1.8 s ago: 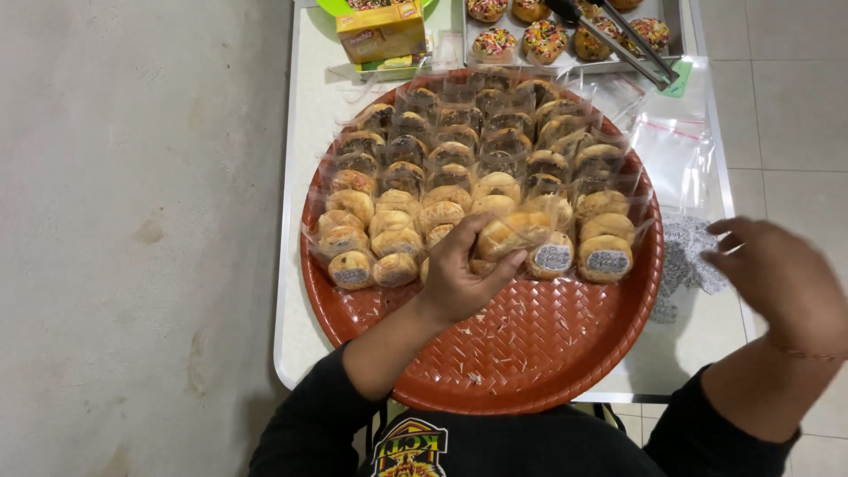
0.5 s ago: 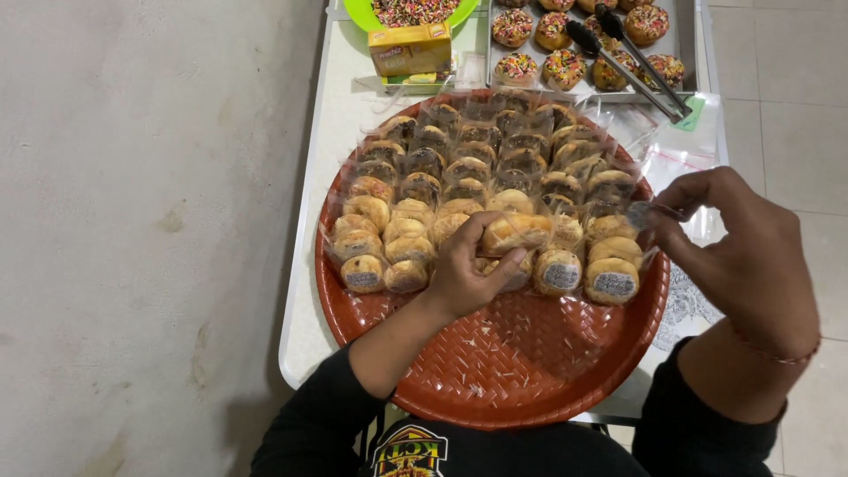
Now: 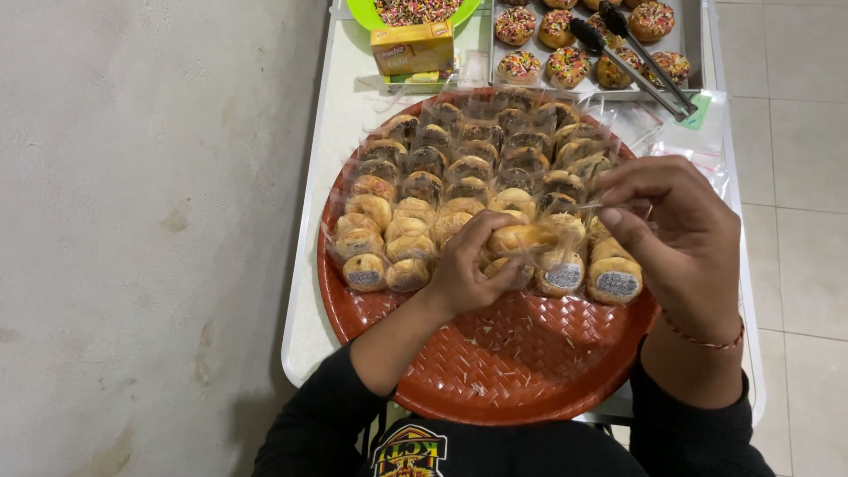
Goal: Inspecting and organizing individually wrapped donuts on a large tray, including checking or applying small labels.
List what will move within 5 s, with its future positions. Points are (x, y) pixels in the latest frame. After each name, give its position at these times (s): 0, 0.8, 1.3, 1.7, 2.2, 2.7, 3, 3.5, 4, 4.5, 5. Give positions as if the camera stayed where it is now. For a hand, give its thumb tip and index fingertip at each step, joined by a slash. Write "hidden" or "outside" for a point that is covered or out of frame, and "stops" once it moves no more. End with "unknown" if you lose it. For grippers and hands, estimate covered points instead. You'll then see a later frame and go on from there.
wrapped golden donut: (522, 240) (521, 233) (523, 239) (523, 235) (521, 228) (522, 227) (522, 227) (520, 226) (582, 207) (604, 209) (563, 225)
small round printed label: (591, 205) (559, 214) (557, 213) (547, 222) (535, 220) (532, 226) (529, 230) (526, 232) (586, 218) (608, 219) hidden
left hand: (520, 259)/(515, 228) (518, 255)/(503, 207) (518, 255)/(507, 213) (520, 252)/(509, 211) (517, 246)/(505, 206) (518, 246)/(505, 204) (520, 246)/(506, 205) (519, 247)/(503, 205) (546, 269)/(534, 249) (530, 285)/(581, 254) (549, 288)/(590, 276)
right hand: (603, 209)/(611, 203) (586, 217)/(590, 203) (586, 215)/(583, 202) (575, 222)/(575, 209) (577, 208)/(552, 202) (568, 215)/(550, 216) (566, 214)/(546, 213) (562, 227)/(542, 212) (613, 225)/(611, 146) (632, 218)/(620, 167) (592, 227)/(583, 210)

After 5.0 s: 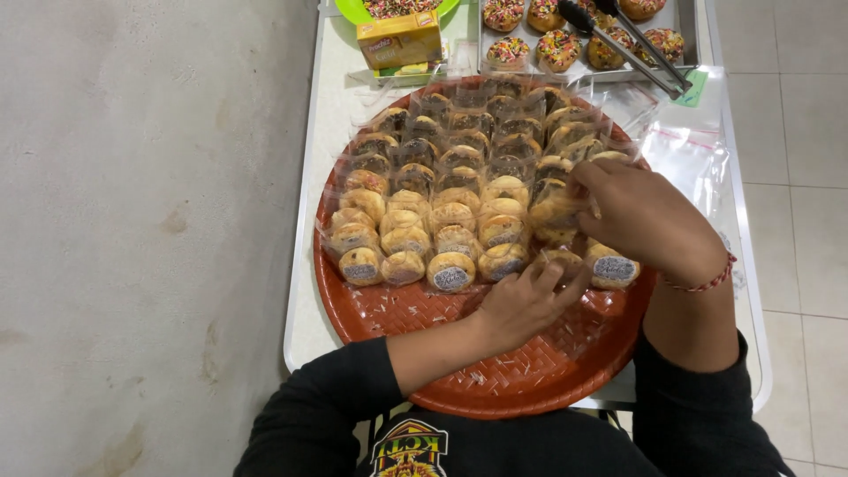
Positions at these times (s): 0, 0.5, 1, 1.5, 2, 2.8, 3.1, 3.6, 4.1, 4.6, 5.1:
wrapped golden donut: (558, 215) (563, 225) (553, 235) (564, 234) stops
left hand: (548, 279)/(587, 265) (547, 273)/(583, 260) (534, 276)/(583, 253) (539, 271)/(598, 258) (580, 310)/(588, 300) (575, 304)/(572, 304) (573, 310)/(587, 304) (579, 318)/(591, 312) (577, 310)/(588, 307) (577, 304)/(584, 303) (576, 303)/(584, 298)
right hand: (587, 215)/(577, 198) (574, 222)/(571, 199) (583, 224)/(583, 235) (657, 179)/(655, 158) (605, 201)/(610, 197) (605, 250)/(607, 255) (613, 245)/(615, 248) (610, 233)/(619, 243) (609, 230)/(618, 242) stops

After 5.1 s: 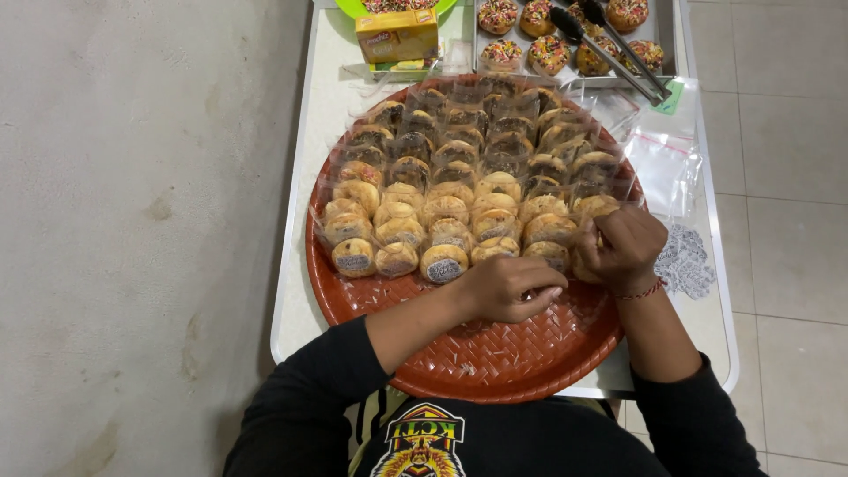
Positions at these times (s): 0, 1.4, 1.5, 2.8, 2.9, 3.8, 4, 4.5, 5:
wrapped golden donut: (594, 228) (594, 228) (594, 228) (594, 228) (594, 228) (617, 197) (584, 196) (496, 228) (498, 225)
small round printed label: hidden hidden hidden (672, 231) (652, 220) (679, 189) (631, 208) (554, 204) (556, 194)
left hand: (558, 293)/(565, 288) (551, 297)/(561, 290) (551, 297)/(561, 289) (546, 291)/(558, 284) (545, 292)/(560, 284) (533, 268)/(538, 260) (540, 272)/(502, 199) (510, 253)/(492, 181) (515, 252)/(496, 194)
right hand: (590, 220)/(598, 233) (670, 268)/(673, 249) (657, 273)/(663, 251) (681, 223)/(686, 212) (668, 212)/(666, 194) (660, 189)/(661, 182) (600, 220)/(611, 202) (575, 210)/(555, 199) (562, 190)/(569, 174)

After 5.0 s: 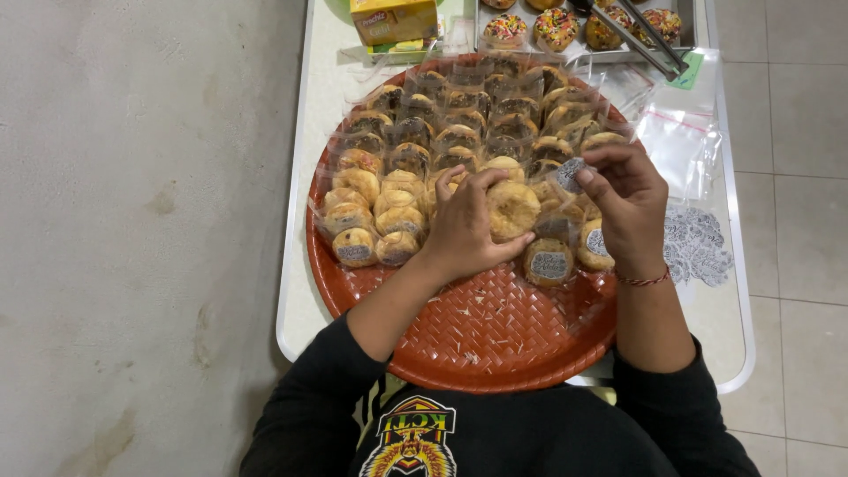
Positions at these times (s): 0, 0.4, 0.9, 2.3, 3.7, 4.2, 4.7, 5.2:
wrapped golden donut: (510, 209) (515, 207) (518, 203) (513, 194) (561, 191) (659, 246) (590, 278) (585, 284)
small round printed label: (572, 175) (567, 184) (554, 188) (520, 193) (556, 203) (658, 256) (588, 284) (583, 288)
wrapped donut with label: (549, 261) (549, 261) (549, 261) (549, 261) (549, 261) (556, 259) (562, 246) (564, 243)
left hand: (529, 238)/(508, 176) (530, 232)/(509, 181) (532, 227)/(522, 170) (528, 218)/(508, 163) (554, 238)/(530, 180) (553, 287)/(567, 225) (518, 252)/(569, 219) (518, 254)/(568, 215)
right hand: (579, 171)/(586, 153) (580, 181)/(585, 175) (558, 184)/(575, 174) (584, 183)/(553, 188) (570, 201)/(615, 124) (685, 255)/(686, 196) (612, 272)/(628, 207) (594, 281)/(622, 189)

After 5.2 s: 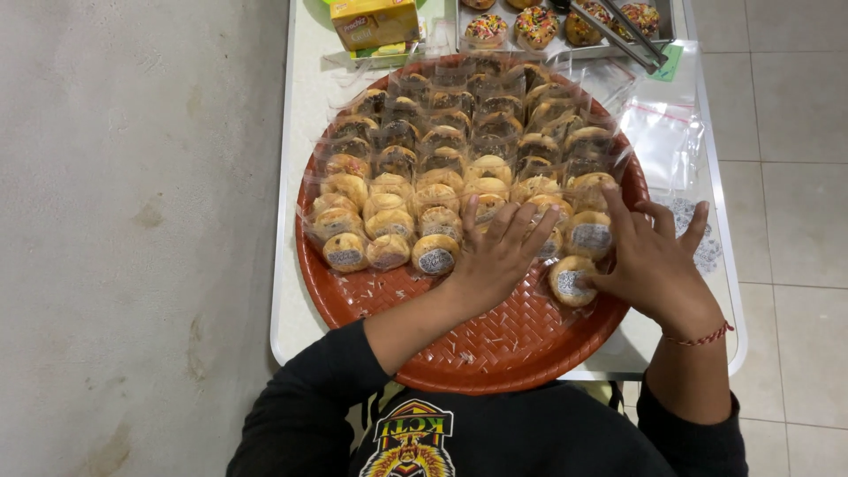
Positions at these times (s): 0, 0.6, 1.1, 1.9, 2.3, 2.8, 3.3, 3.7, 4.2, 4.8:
wrapped golden donut: (574, 281) (585, 263) (584, 263) (595, 235) (594, 232) (597, 240) stops
wrapped speckled golden donut: (591, 189) (591, 189) (591, 189) (591, 189) (591, 189) (591, 189) (591, 189) (594, 187) (627, 137) (534, 225)
small round printed label: (572, 285) (586, 264) (585, 266) (597, 244) (593, 240) (598, 248) stops
wrapped donut with label: (590, 235) (602, 210) stops
left hand: (507, 254)/(554, 212) (506, 253)/(554, 213) (509, 254)/(554, 213) (511, 244)/(560, 215) (528, 234)/(561, 210) (515, 251)/(568, 220) (587, 324)/(582, 314) (572, 306)/(574, 295) (578, 295)/(588, 289) (536, 252)/(514, 189)
right hand: (583, 277)/(606, 185) (612, 256)/(667, 183) (582, 277)/(606, 243) (594, 258)/(632, 226) (593, 252)/(625, 235) (599, 258)/(648, 245) (646, 172)/(644, 160) (615, 160)/(608, 174) (665, 142)/(668, 140) (703, 221)/(729, 184)

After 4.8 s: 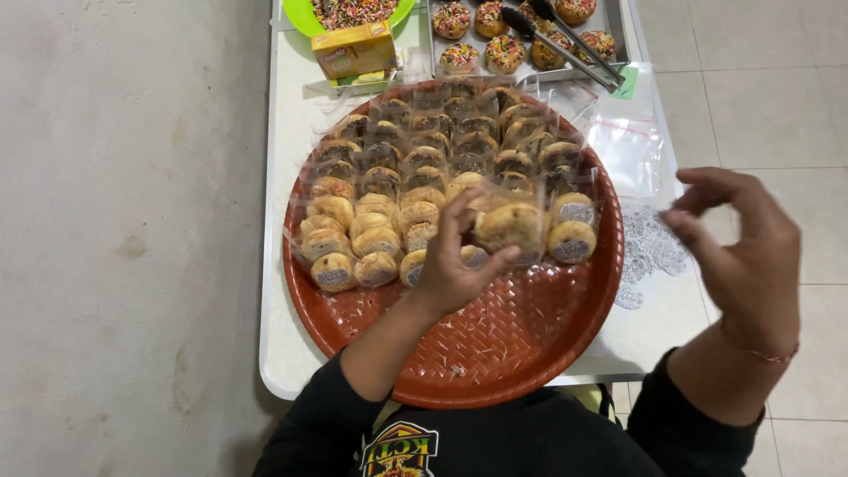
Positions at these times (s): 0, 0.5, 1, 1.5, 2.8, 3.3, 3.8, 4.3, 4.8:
wrapped speckled golden donut: (509, 227) (498, 213) (465, 198) (487, 188) stops
small round printed label: hidden (640, 229) (649, 225) (598, 152) (522, 183) (511, 176) (505, 178) (497, 186) (493, 188)
left hand: (513, 253)/(489, 195) (499, 242)/(482, 207) (470, 220)/(455, 197) (479, 204)/(462, 164) (471, 197)/(440, 149) (469, 188)/(433, 144) (473, 194)/(436, 148) stops
right hand: (662, 216)/(681, 181) (630, 235)/(637, 212) (655, 227)/(661, 230) (593, 142)/(599, 138) (543, 176)/(536, 156) (574, 160)/(543, 159) (564, 167)/(529, 164) (554, 171)/(519, 171) (546, 174)/(512, 169)

